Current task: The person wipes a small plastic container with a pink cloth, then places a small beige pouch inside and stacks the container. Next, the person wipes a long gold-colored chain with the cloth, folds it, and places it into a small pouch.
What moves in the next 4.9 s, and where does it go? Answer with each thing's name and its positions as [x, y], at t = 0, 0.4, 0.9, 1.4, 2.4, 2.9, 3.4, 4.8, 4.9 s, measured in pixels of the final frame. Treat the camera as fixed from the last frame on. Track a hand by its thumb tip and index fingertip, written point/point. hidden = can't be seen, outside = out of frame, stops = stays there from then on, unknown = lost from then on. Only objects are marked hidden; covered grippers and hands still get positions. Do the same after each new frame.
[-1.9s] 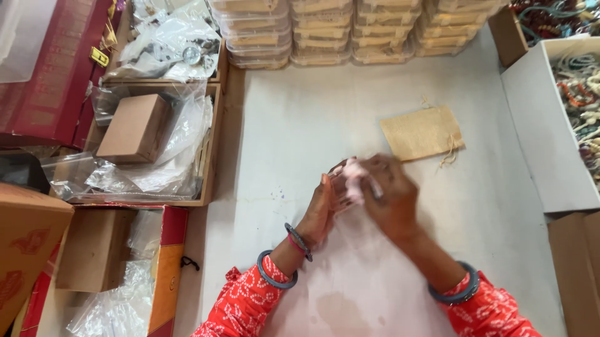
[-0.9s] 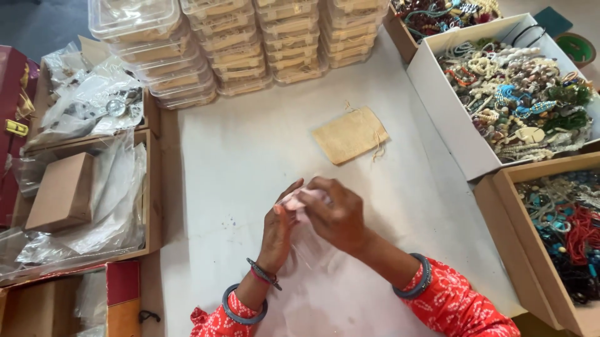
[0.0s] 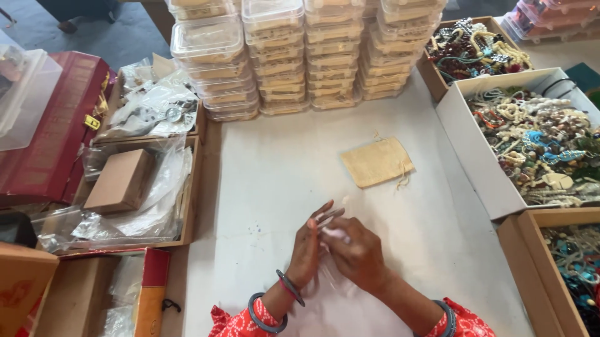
small clear plastic container with red sticker: [333, 245] [339, 244] [330, 240] [315, 206] [336, 210] [326, 214] [330, 218] [320, 204] [320, 204]
pink cloth: [336, 236] [357, 208] [335, 236] [375, 208] [347, 228] [343, 230] [363, 224] [471, 243] [471, 243]
left hand: [310, 220]/[336, 207] [305, 214]/[326, 197] [315, 213]/[331, 198] [299, 187]/[275, 166] [337, 236]/[330, 232] [340, 241]/[340, 213] [340, 239]/[341, 214] [360, 244]/[361, 224] [359, 240]/[357, 217]
right hand: [334, 237]/[327, 226] [361, 213]/[351, 199] [330, 246]/[321, 235] [375, 198]/[373, 184] [346, 230]/[341, 216] [348, 236]/[335, 223] [365, 213]/[355, 210] [397, 164]/[403, 155] [401, 165]/[406, 156]

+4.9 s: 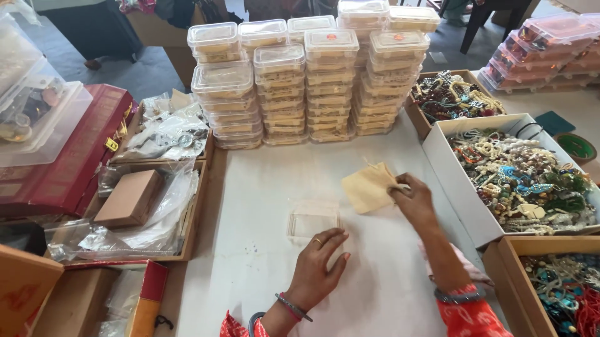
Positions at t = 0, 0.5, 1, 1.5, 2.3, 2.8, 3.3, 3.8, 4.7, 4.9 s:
small clear plastic container with red sticker: [314, 221] [314, 221] [314, 221] [314, 221] [314, 221] [314, 221] [314, 221] [298, 219] [302, 227] [302, 229]
small beige drawstring pouch: [369, 187] [356, 240] [350, 245] [347, 246] [329, 237] [339, 242] [338, 243] [340, 224] [315, 230] [312, 231]
left hand: [348, 256]/[346, 233] [346, 244]/[352, 234] [330, 235]/[341, 230] [336, 240]/[328, 217] [320, 228]/[313, 210] [333, 236]/[324, 216] [332, 241]/[323, 210] [297, 244]/[295, 224] [293, 246]/[294, 232] [294, 247]/[295, 234]
right hand: [389, 190]/[394, 182] [368, 234]/[366, 210] [367, 239]/[366, 228] [371, 243]/[363, 231] [366, 237]/[362, 231] [355, 249]/[353, 240] [366, 233]/[361, 220] [361, 221]/[362, 213] [331, 226]/[331, 215] [328, 229]/[329, 220]

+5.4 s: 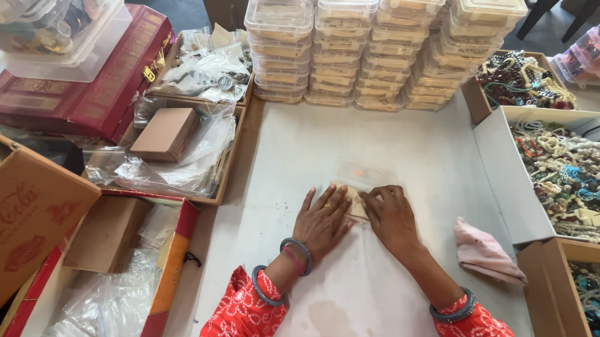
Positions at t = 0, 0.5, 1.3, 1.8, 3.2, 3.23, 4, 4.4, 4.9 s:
left hand: [349, 224]/[348, 199] [352, 223]/[348, 197] [316, 210]/[319, 202] [328, 204]/[329, 202] [345, 225]/[344, 214] [345, 225]/[344, 213] [326, 219]/[331, 193] [332, 216]/[333, 199] [336, 215]/[336, 199]
right hand: [365, 206]/[364, 195] [372, 217]/[365, 205] [369, 214]/[363, 204] [368, 215]/[363, 204] [402, 197]/[407, 171] [401, 198]/[404, 172] [371, 217]/[371, 205] [370, 217]/[371, 201] [367, 228]/[370, 197]

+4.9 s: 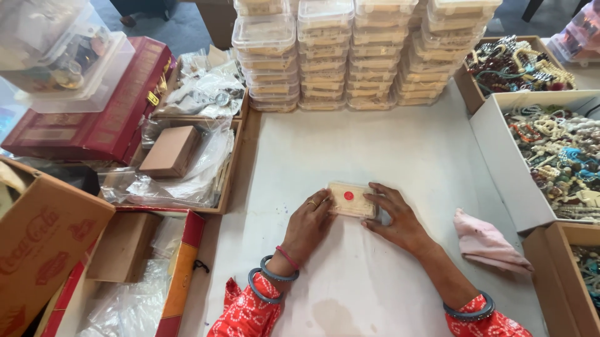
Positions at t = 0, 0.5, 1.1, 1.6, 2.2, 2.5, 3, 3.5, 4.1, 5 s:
small clear plastic container with red sticker: [352, 200] [357, 203] [354, 200] [352, 201] [351, 198] [343, 194] outside outside outside outside
small beige drawstring pouch: [352, 201] [360, 206] [356, 201] [353, 203] [353, 200] [344, 196] outside outside outside outside
left hand: [332, 215]/[331, 200] [340, 219]/[338, 203] [334, 215]/[329, 194] [329, 208]/[327, 198] [331, 208]/[324, 197] [318, 199]/[316, 191] outside outside outside outside
right hand: [364, 225]/[364, 195] [368, 219]/[375, 186] [374, 208]/[378, 190] [376, 209]/[377, 190] [370, 212]/[376, 190] [374, 210]/[376, 188] [368, 218]/[369, 200] [358, 225]/[357, 212] [355, 227]/[354, 218] [360, 226]/[355, 214]

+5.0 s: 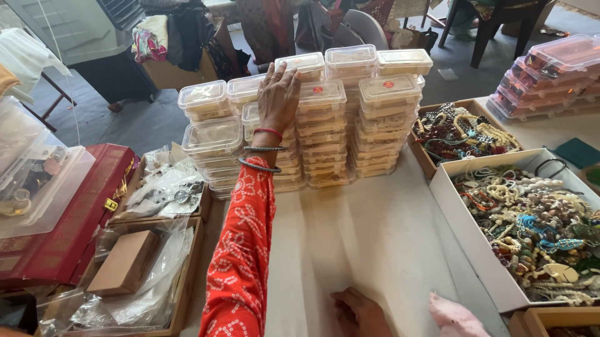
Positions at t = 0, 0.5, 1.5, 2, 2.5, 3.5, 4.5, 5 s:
left hand: [298, 74]/[294, 67] [316, 265]/[323, 248] [333, 326]/[334, 305] [331, 326]/[332, 305] stops
right hand: [340, 311]/[334, 296] [340, 303]/[337, 294] outside outside outside [596, 251]/[592, 243] [506, 215]/[504, 199] outside

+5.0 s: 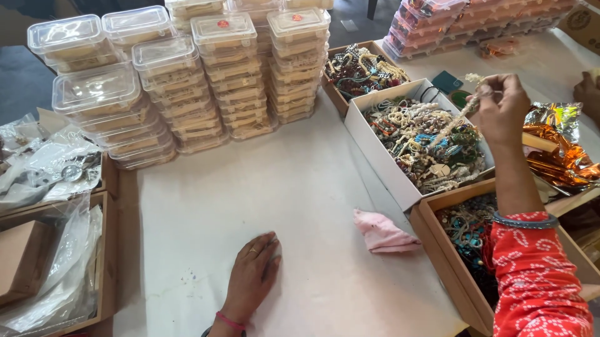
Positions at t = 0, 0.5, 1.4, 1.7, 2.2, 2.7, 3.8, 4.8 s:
pink cloth: [384, 233] [384, 233] [384, 233] [384, 233] [384, 233] [376, 225] [289, 231] [369, 193]
long gold-colored chain: hidden hidden [461, 90] [411, 126] [305, 209] [286, 233] [316, 215] [329, 207]
left hand: [276, 260]/[275, 242] [275, 260]/[275, 243] [276, 260]/[275, 244] [276, 260]/[275, 244] [230, 240]/[230, 222] [261, 250]/[246, 229] [253, 263]/[254, 256] [288, 216]/[286, 208]
right hand: [482, 87]/[482, 84] [411, 146]/[413, 140] [529, 20]/[530, 21] [452, 58]/[452, 59] [352, 159]/[355, 148] [376, 236]/[376, 215] [302, 236]/[289, 232] [371, 199]/[369, 186]

